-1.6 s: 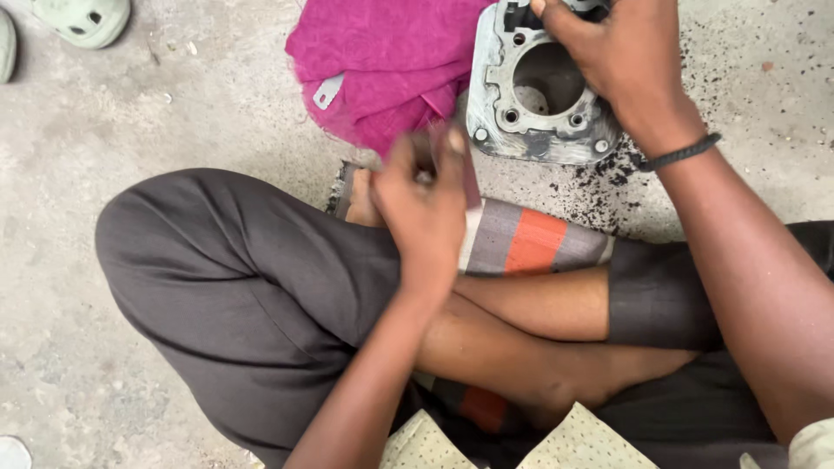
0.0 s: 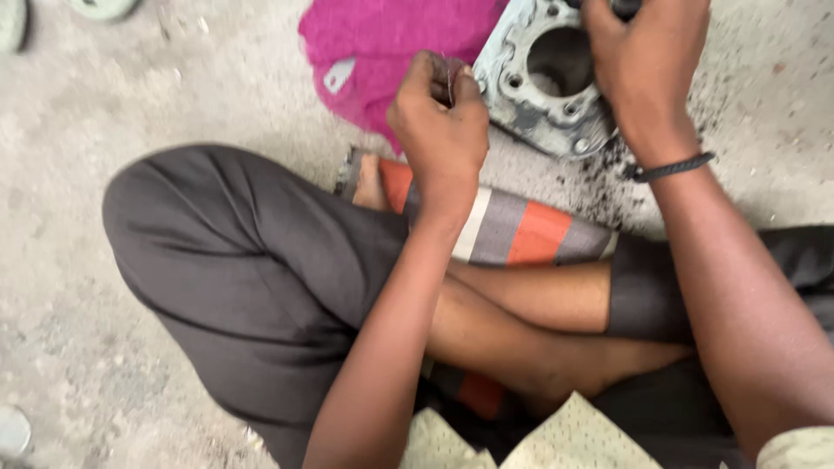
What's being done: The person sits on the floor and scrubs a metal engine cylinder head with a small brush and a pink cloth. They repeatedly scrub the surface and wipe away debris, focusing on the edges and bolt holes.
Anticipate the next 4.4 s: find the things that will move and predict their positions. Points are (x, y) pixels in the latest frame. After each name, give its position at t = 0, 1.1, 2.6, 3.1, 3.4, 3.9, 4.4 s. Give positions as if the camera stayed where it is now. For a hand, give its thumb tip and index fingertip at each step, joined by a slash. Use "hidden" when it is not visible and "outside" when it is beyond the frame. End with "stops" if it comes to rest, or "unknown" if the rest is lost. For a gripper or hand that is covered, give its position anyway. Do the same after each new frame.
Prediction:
small folded reddish-brown sandpaper: (451, 81) (448, 107) (452, 59) (465, 57) (449, 96) (451, 68) (450, 10)
left hand: (462, 77)/(454, 91) (468, 91)/(453, 103) (467, 54)/(454, 70) (474, 48)/(459, 49) (463, 80)/(448, 92) (466, 62)/(460, 80) (466, 0)/(457, 26)

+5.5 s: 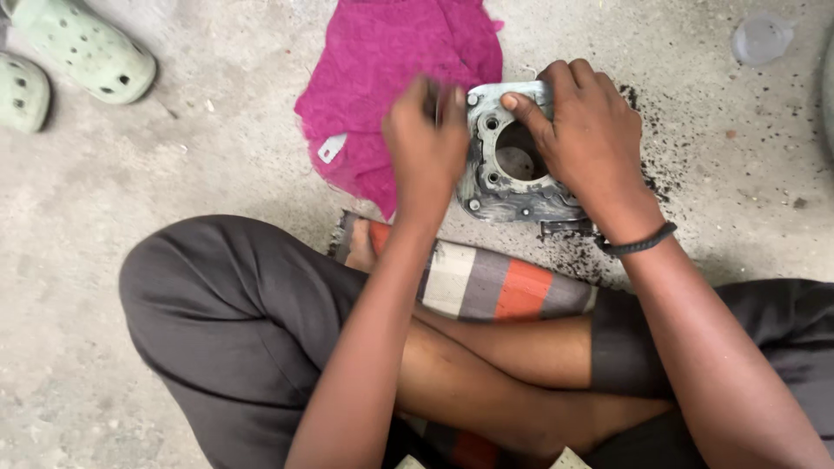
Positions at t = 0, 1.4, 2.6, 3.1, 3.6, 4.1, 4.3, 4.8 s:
gray metal engine cylinder head: (528, 154) (517, 147) (515, 149) (516, 141) (516, 141) (509, 141) (517, 144) (516, 153)
small folded reddish-brown sandpaper: (442, 103) (434, 75) (427, 81) (425, 115) (424, 110) (426, 82) (428, 133) (427, 128)
left hand: (458, 90)/(447, 105) (453, 67)/(441, 80) (450, 79)/(441, 81) (443, 116)/(436, 119) (441, 102)/(434, 113) (441, 87)/(432, 95) (442, 123)/(435, 131) (446, 118)/(435, 116)
right hand: (505, 103)/(549, 91) (491, 123)/(539, 78) (487, 129)/(532, 86) (490, 122)/(529, 81) (491, 126)/(528, 80) (487, 118)/(526, 70) (489, 125)/(523, 77) (487, 133)/(518, 83)

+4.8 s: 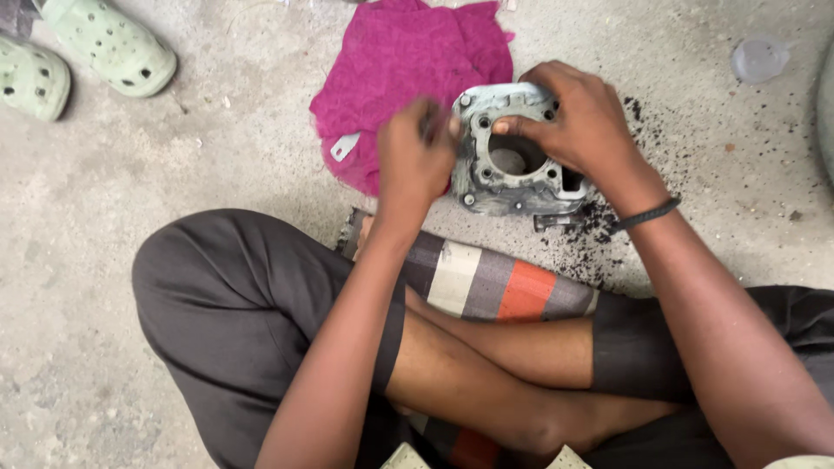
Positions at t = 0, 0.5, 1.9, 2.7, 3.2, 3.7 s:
left hand: (455, 115)/(444, 113) (470, 94)/(467, 83) (391, 105)/(420, 83) (442, 130)/(465, 108) (418, 115)/(435, 97) (418, 116)/(445, 96)
right hand: (494, 130)/(524, 85) (497, 128)/(524, 82) (489, 132)/(519, 78) (488, 133)/(518, 81) (486, 129)/(509, 77) (490, 127)/(513, 75)

